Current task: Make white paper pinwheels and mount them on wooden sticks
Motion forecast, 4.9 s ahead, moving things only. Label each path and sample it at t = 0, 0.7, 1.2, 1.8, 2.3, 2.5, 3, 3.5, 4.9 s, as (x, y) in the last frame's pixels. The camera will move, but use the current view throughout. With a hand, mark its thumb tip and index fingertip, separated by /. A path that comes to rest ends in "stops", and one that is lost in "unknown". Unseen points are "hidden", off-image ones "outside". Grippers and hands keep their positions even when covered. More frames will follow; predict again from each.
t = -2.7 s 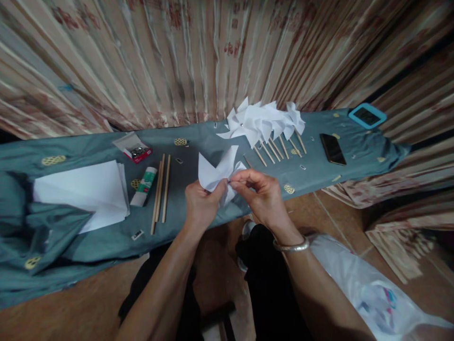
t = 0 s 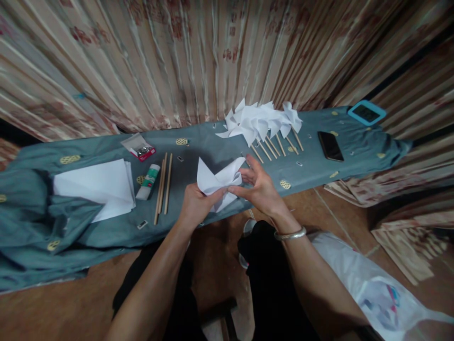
white paper pinwheel: (221, 183) (219, 183) (218, 181) (216, 181) (216, 182) (217, 181) (216, 184) (216, 185) (209, 189)
left hand: (226, 190)/(223, 185) (224, 189)/(220, 183) (222, 187)/(219, 183) (218, 187)/(215, 181) (216, 186)/(215, 182) (215, 186)/(214, 185) (213, 187)/(212, 189) (213, 187)/(211, 192) (211, 195)/(209, 190)
right hand: (227, 189)/(244, 155) (224, 187)/(242, 155) (220, 185)/(238, 157) (217, 185)/(233, 158) (215, 186)/(228, 162) (215, 186)/(226, 165) (212, 187)/(222, 172) (212, 187)/(220, 176) (209, 196)/(213, 176)

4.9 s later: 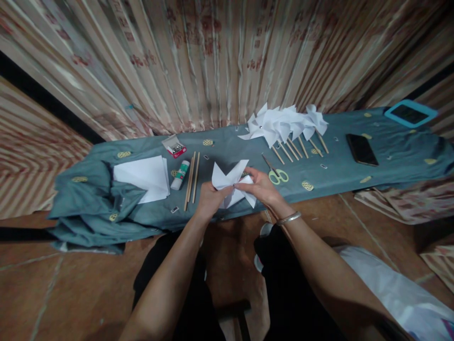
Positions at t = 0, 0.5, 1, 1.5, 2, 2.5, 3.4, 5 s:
white paper pinwheel: (232, 183) (227, 183) (226, 182) (235, 182) (238, 184) (249, 184) (261, 185) (245, 204)
wooden stick: (196, 177) (196, 177) (196, 177) (197, 170) (209, 179) (225, 175) (235, 189) (239, 191)
left hand: (234, 187)/(232, 184) (229, 187)/(225, 184) (224, 179)/(224, 183) (196, 179)/(199, 170) (204, 183)/(208, 175) (216, 187)/(221, 184) (224, 197)/(229, 195) (228, 197)/(235, 196)
right hand: (233, 188)/(236, 172) (228, 188)/(232, 172) (227, 186)/(231, 172) (239, 183)/(241, 170) (241, 185)/(244, 171) (253, 185)/(261, 162) (265, 193)/(280, 160) (247, 200)/(241, 200)

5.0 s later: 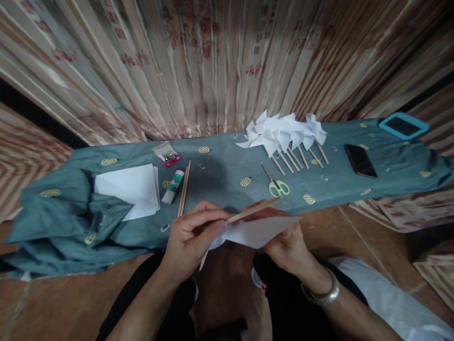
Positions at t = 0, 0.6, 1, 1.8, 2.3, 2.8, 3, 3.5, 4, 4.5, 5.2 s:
white paper pinwheel: (248, 230) (247, 229) (251, 222) (253, 220) (254, 221) (254, 221) (254, 221) (253, 221) (256, 215) (259, 218) (258, 223)
wooden stick: (241, 215) (225, 208) (226, 208) (231, 206) (231, 206) (231, 207) (232, 207) (234, 206) (239, 205) (224, 214) (223, 215)
left hand: (228, 222)/(236, 221) (215, 219)/(219, 217) (213, 221)/(216, 219) (212, 223)/(216, 219) (212, 223)/(215, 220) (211, 224)/(215, 220) (212, 223)/(215, 218) (211, 223)/(216, 218) (209, 221)/(217, 219) stops
right hand: (250, 224)/(243, 224) (249, 229)/(247, 217) (251, 220)/(251, 210) (259, 216)/(257, 205) (260, 216)/(257, 206) (257, 218)/(257, 208) (256, 219)/(257, 209) (258, 216)/(257, 208) (259, 212)/(258, 208) (255, 216)/(258, 204) (256, 222)/(254, 210)

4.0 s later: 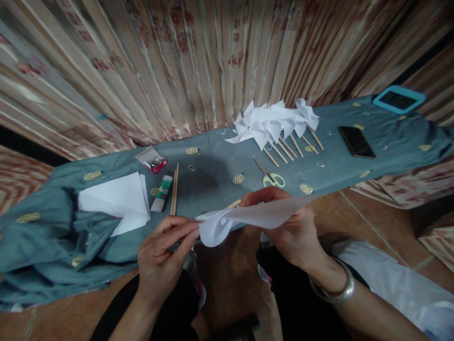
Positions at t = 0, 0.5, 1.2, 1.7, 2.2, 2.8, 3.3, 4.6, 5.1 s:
white paper pinwheel: (245, 218) (247, 222) (247, 226) (246, 225) (246, 226) (229, 205) (228, 200) (227, 197) (233, 192)
wooden stick: (227, 208) (210, 222) (211, 221) (229, 209) (228, 211) (204, 223) (205, 218) (208, 216) (214, 214)
left hand: (196, 230)/(205, 227) (193, 232)/(202, 229) (196, 232)/(203, 230) (196, 232)/(204, 234) (196, 232)/(204, 231) (199, 227)/(203, 224) (200, 221)/(204, 219) (201, 222)/(205, 219) (204, 226)/(207, 221)
right hand: (248, 214)/(245, 211) (244, 220)/(244, 207) (244, 227)/(241, 213) (243, 225)/(240, 212) (242, 225)/(240, 214) (233, 206)/(236, 204) (230, 202)/(229, 195) (226, 200)/(227, 195) (234, 196)/(236, 190)

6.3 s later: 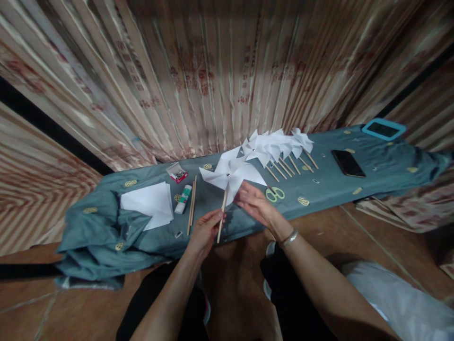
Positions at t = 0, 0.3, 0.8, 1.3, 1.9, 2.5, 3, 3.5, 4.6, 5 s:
white paper pinwheel: (230, 174) (231, 176) (230, 177) (236, 179) (227, 177) (222, 176) (224, 177) (229, 183) (229, 170) (237, 166)
wooden stick: (223, 211) (225, 213) (226, 218) (227, 220) (228, 213) (228, 221) (228, 218) (229, 226) (233, 207) (241, 209)
small metal thumbtack: (229, 174) (231, 176) (230, 177) (236, 178) (227, 176) (222, 176) (224, 176) (228, 182) (229, 169) (238, 165)
left hand: (226, 212)/(224, 212) (229, 213)/(225, 212) (231, 214)/(227, 211) (232, 215)/(228, 213) (232, 216)/(227, 212) (231, 214)/(227, 210) (231, 214)/(227, 210) (233, 224)/(229, 220) (235, 208)/(232, 204) (244, 204)/(239, 199)
right hand: (238, 196)/(232, 183) (233, 196)/(232, 186) (228, 200)/(232, 200) (258, 180)/(258, 171) (247, 188)/(249, 193) (233, 198)/(239, 208) (229, 201)/(237, 210) (249, 184)/(249, 179) (243, 190)/(245, 193) (245, 190)/(247, 195)

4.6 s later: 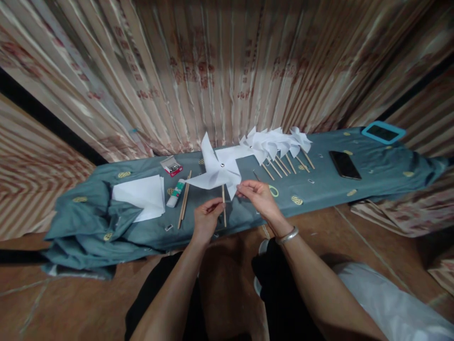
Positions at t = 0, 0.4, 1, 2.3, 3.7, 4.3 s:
white paper pinwheel: (222, 166) (231, 162) (239, 158) (243, 174) (235, 171) (236, 170)
wooden stick: (224, 203) (233, 205) (237, 197) (232, 211) (228, 206) (231, 204)
small metal thumbtack: (223, 165) (232, 161) (239, 157) (244, 173) (235, 171) (237, 169)
left hand: (227, 204)/(224, 200) (235, 200)/(232, 195) (242, 196)/(237, 191) (236, 211)/(235, 208) (231, 210)/(229, 206) (233, 208)/(231, 206)
right hand: (235, 186)/(237, 190) (237, 186)/(239, 191) (252, 180)/(251, 186) (263, 180)/(265, 182) unknown

